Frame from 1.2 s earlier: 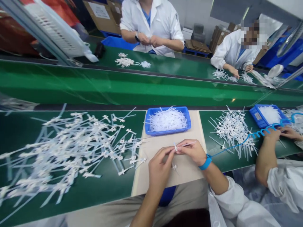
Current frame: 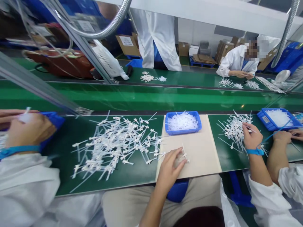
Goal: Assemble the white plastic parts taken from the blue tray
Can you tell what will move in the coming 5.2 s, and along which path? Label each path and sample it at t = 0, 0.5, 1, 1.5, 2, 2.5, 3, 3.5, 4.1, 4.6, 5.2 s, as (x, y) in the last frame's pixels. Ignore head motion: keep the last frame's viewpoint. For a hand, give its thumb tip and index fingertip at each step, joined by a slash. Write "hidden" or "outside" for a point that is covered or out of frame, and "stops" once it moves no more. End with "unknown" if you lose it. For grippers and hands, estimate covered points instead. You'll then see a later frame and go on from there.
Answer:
white plastic connector with tubes: (185, 156) (185, 157) (180, 153) (182, 149) (183, 149) (181, 156) (181, 158) (180, 159) (181, 158) (181, 156) (181, 147)
white plastic connector with tubes: hidden hidden hidden (180, 157) (187, 163) hidden hidden hidden hidden hidden hidden
thin translucent plastic tube: hidden hidden hidden hidden hidden hidden hidden hidden hidden (177, 118) (166, 129)
left hand: (183, 159)/(182, 149) (183, 159)/(186, 156) (177, 157)/(178, 156) (175, 156)/(178, 158) (184, 164)/(185, 164) (178, 157)/(179, 158) (179, 157)/(179, 156) (168, 153)/(167, 144) (170, 126)/(173, 124) (174, 123)/(178, 120) (168, 130)/(166, 126)
right hand: (243, 126)/(242, 124) (211, 147)/(206, 138) (181, 155)/(174, 154) (184, 147)/(178, 146) (182, 145)/(180, 146) (179, 151)/(175, 152) (180, 160)/(176, 159) (180, 157)/(176, 157) (180, 156)/(175, 155) (181, 154)/(175, 153) (181, 147)/(179, 145)

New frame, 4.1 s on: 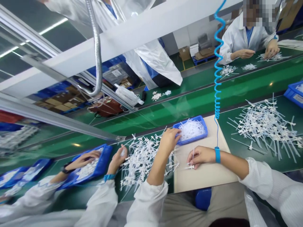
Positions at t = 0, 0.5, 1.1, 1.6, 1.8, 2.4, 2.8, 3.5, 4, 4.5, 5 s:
white plastic connector with tubes: (192, 166) (191, 166) (189, 156) (189, 155) (188, 156) (188, 156) (188, 156) stops
thin translucent plastic tube: hidden (181, 127) (172, 141) (180, 159) (183, 159) (185, 159) (185, 158) (184, 159) (183, 160) (183, 160) hidden
left hand: (179, 135)/(182, 132) (180, 133)/(183, 128) (173, 142)/(172, 138) (180, 159)/(179, 158) (184, 158)/(182, 157) (186, 159)/(187, 158) stops
right hand: (189, 166)/(188, 164) (189, 164)/(187, 162) (188, 158)/(188, 153) (188, 158)/(189, 153) (188, 158)/(189, 154) (187, 157)/(189, 154) (187, 158)/(189, 154) (188, 158)/(188, 155) stops

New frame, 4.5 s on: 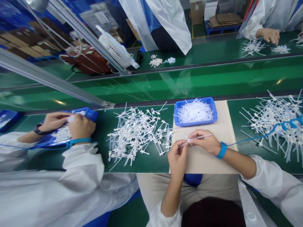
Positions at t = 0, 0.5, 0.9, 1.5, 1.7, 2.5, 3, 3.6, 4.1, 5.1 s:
white plastic connector with tubes: (188, 141) (188, 143) (187, 141) (189, 145) (189, 143) (186, 142) (188, 141) (195, 139) (196, 134) (193, 138)
left hand: (187, 143)/(188, 143) (187, 144)/(188, 145) (185, 143)/(186, 143) (188, 146)/(189, 147) (187, 145)/(188, 145) (184, 145)/(184, 144) (184, 142)/(183, 139) (173, 146)/(172, 141) (184, 144)/(181, 139) (190, 146)/(191, 144)
right hand: (188, 142)/(188, 140) (188, 144)/(188, 142) (187, 143)/(187, 140) (190, 145)/(188, 144) (191, 143)/(187, 141) (191, 143)/(187, 140) (190, 143)/(189, 141) (192, 142)/(192, 138) (195, 134)/(195, 133) (193, 139)/(190, 136)

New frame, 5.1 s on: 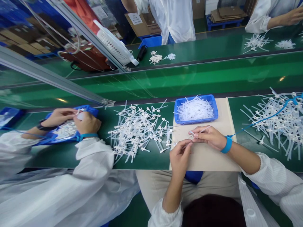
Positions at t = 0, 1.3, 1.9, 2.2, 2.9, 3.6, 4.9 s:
white plastic connector with tubes: (194, 136) (191, 140) (190, 139) (189, 139) (190, 141) (189, 144) (190, 141)
right hand: (194, 137)/(190, 134) (191, 142)/(190, 139) (190, 141)/(191, 139) (190, 140)/(190, 137) (190, 143)/(191, 142) (191, 144)/(190, 145) (189, 140)/(189, 141)

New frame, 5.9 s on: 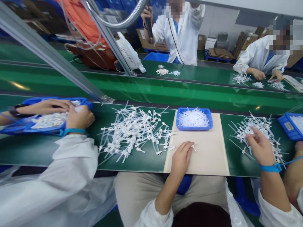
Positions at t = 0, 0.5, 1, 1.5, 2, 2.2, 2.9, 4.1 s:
right hand: (245, 135)/(248, 127) (195, 149)/(193, 146) (196, 143)/(196, 145) (194, 147)/(193, 148) (193, 147)/(192, 147) (193, 147)/(192, 148) (197, 144)/(193, 145) unknown

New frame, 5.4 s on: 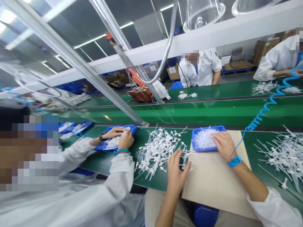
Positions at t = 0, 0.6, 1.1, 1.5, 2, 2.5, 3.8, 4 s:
small bunch of white tubed connectors: hidden hidden hidden (174, 144) (166, 142) (197, 161) (202, 166) (201, 165)
left hand: (188, 162)/(184, 151) (183, 155)/(183, 147) (183, 153)/(185, 149) (177, 144)/(177, 144) (169, 141)/(168, 136) (193, 159)/(198, 154) (196, 162)/(195, 162) (196, 162)/(193, 160)

